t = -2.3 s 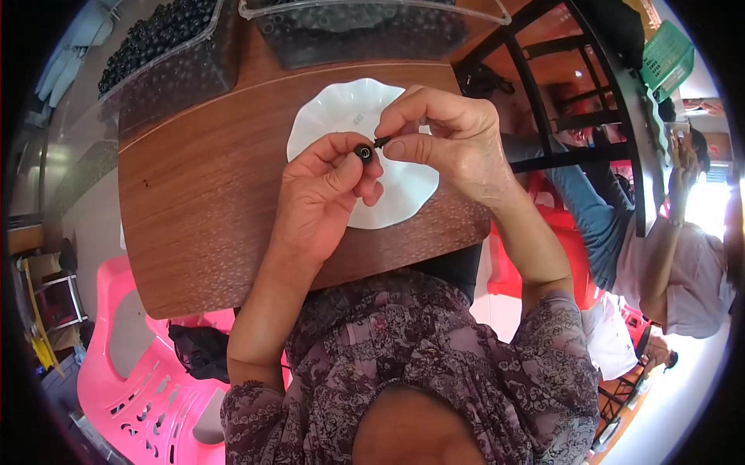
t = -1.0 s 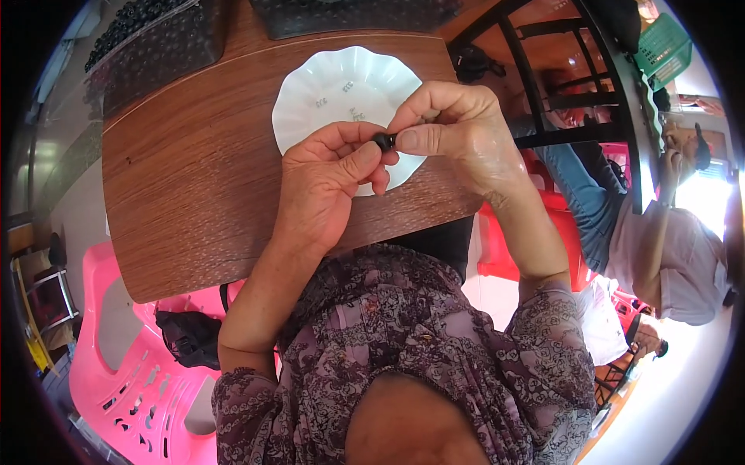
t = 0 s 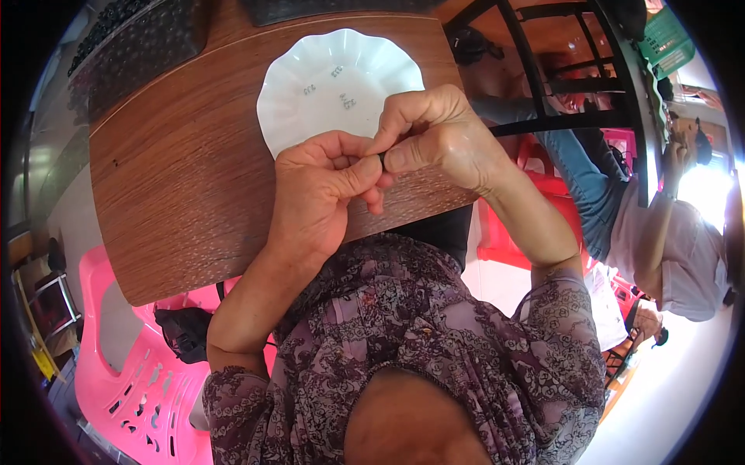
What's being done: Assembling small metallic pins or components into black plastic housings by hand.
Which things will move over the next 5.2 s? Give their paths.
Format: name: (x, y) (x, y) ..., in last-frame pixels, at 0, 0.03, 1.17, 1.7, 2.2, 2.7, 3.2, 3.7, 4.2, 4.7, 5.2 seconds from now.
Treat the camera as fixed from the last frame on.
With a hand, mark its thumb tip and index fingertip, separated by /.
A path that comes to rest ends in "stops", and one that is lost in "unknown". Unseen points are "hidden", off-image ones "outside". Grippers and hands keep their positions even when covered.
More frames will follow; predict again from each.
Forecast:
black plastic housing: hidden hidden hidden hidden hidden hidden outside (322, 43) (343, 96) (331, 106) (336, 115)
left hand: (375, 153)/(383, 146) (373, 152)/(381, 145) (360, 147)/(374, 144) unknown
right hand: (386, 160)/(375, 151) (385, 160)/(373, 151) (382, 155)/(364, 135) (369, 77)/(354, 64) (360, 83)/(350, 74) (364, 78)/(370, 67) (364, 58)/(359, 50) (371, 47)/(359, 16) (361, 96)/(356, 83) (371, 132)/(367, 118) (375, 121)/(378, 111)

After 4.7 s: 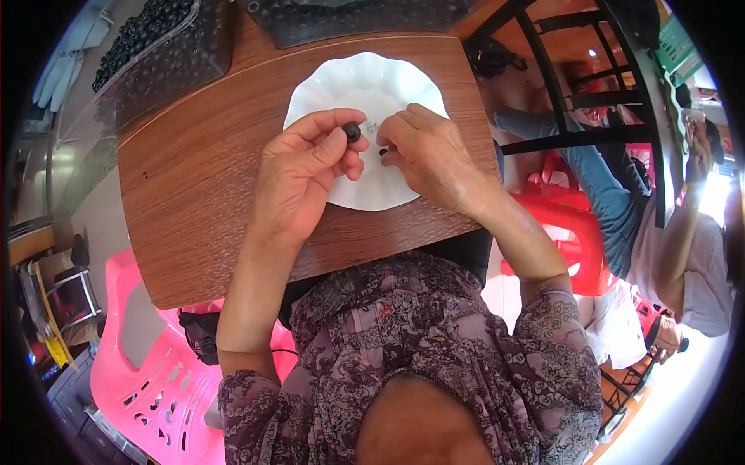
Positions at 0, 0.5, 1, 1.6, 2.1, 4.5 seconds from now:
black plastic housing: (352, 133) (356, 142) (371, 148) (369, 150) (375, 156) (376, 157)
left hand: (341, 129)/(358, 118) (346, 141)/(360, 124) (365, 150)/(370, 130) (358, 152)/(365, 143) (375, 166)/(371, 145) (366, 157)/(377, 146)
right hand: (392, 154)/(388, 141) (395, 146)/(398, 137) (386, 151)/(386, 136) (399, 144)/(399, 125) (389, 163)/(394, 149) (399, 159)/(396, 149)

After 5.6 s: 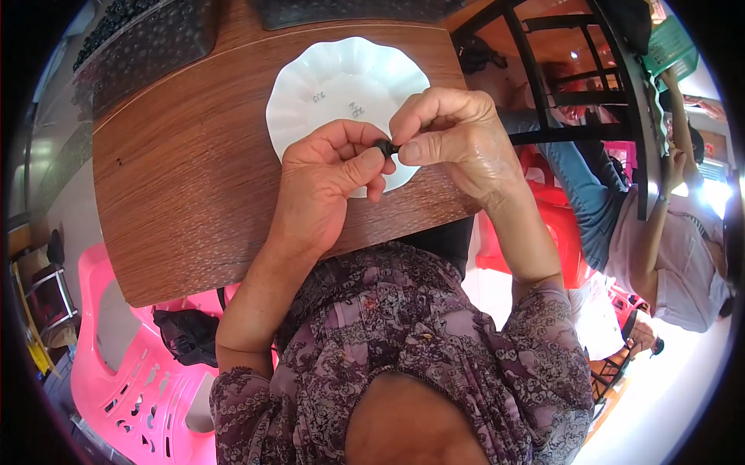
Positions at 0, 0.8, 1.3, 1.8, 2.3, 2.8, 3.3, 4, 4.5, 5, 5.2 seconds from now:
black plastic housing: (383, 148) (398, 174) (370, 175) hidden hidden hidden hidden hidden hidden hidden hidden
small black plunger pin: (395, 149) (404, 174) hidden hidden hidden hidden hidden hidden hidden hidden hidden
black plastic housing: hidden hidden hidden hidden hidden hidden outside (348, 116) (358, 116) (369, 132) (368, 124)
small metal spring: (318, 96) (318, 96) (318, 96) hidden hidden hidden hidden (373, 112) hidden hidden hidden
left hand: (381, 151)/(384, 139) (396, 171)/(398, 158) (363, 170)/(369, 159) unknown
right hand: (401, 157)/(402, 132) (408, 185)/(388, 160) (383, 193)/(361, 160) (334, 104)/(318, 87) (337, 102)/(328, 96) (358, 95)/(363, 84) (385, 80)/(376, 70) (383, 123)/(382, 105) (377, 128)/(383, 116) (377, 143)/(387, 123) (376, 131)/(385, 111)

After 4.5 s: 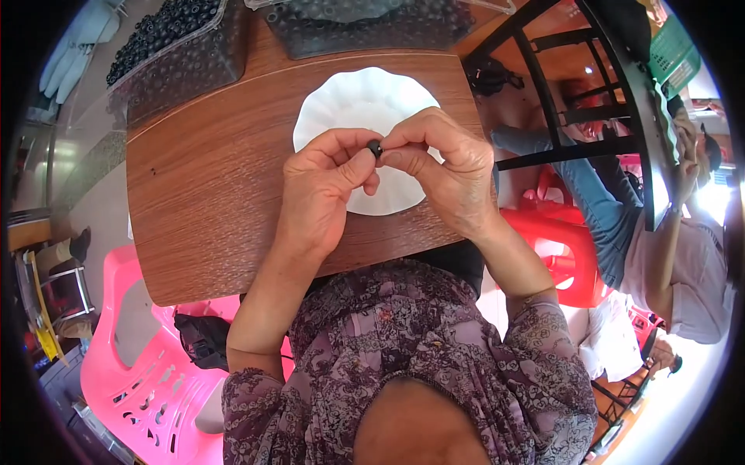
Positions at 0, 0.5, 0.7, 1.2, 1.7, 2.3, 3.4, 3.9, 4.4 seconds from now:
black plastic housing: (374, 148) (384, 162) (383, 154) (385, 140) (376, 143) (365, 139) (387, 164) (392, 166) (397, 171)
left hand: (370, 152)/(377, 136) (380, 165)/(386, 154) (385, 160)/(390, 149) (379, 143)/(388, 136) (370, 146)/(379, 140) (356, 141)/(368, 136) (378, 165)/(388, 154) (390, 170)/(393, 157) (397, 173)/(399, 162)
right hand: (390, 158)/(395, 148) (391, 172)/(400, 153) (389, 161)/(398, 143) outside outside outside (411, 159)/(406, 147) (409, 168)/(400, 156) (412, 173)/(412, 161)

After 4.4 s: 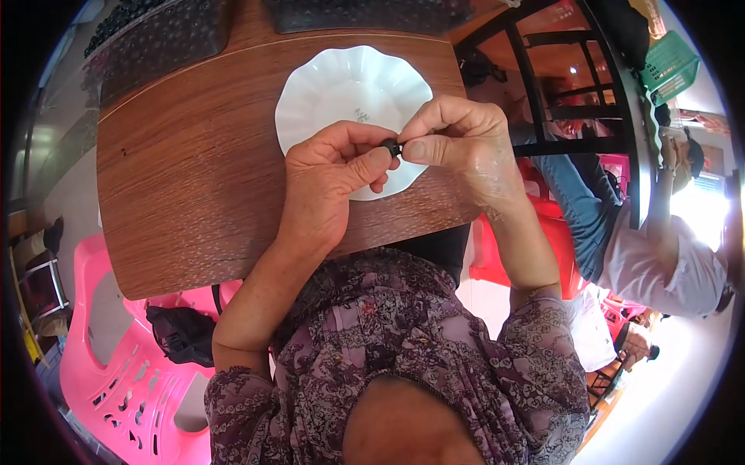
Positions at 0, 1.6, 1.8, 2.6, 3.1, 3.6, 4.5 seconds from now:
black plastic housing: (390, 148) (389, 152) (392, 160) (173, 23) hidden hidden hidden
left hand: (390, 150)/(392, 138) (378, 149)/(388, 142) (380, 157)/(389, 152) (157, 37)/(161, 11) unknown
right hand: (407, 151)/(407, 138) (398, 158)/(380, 138) (395, 163)/(384, 152) (384, 131)/(377, 118) (349, 165)/(338, 163) (366, 143)/(364, 135) (381, 140)/(378, 130)

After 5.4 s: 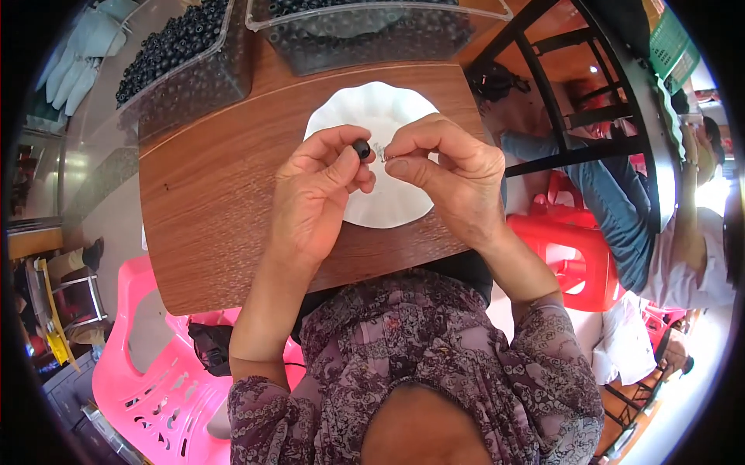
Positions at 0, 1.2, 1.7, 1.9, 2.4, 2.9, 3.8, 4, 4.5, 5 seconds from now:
black plastic housing: (361, 149) (366, 143) (370, 156) (368, 155) (372, 159) hidden hidden (372, 155) (374, 156) (365, 152)
left hand: (348, 150)/(362, 135) (360, 142)/(373, 134) (364, 159)/(376, 151) stops
right hand: (393, 171)/(393, 152) (393, 79)/(397, 72) outside (329, 2)/outside (332, 5)/(324, 10) (348, 1)/(344, 9) outside outside outside outside

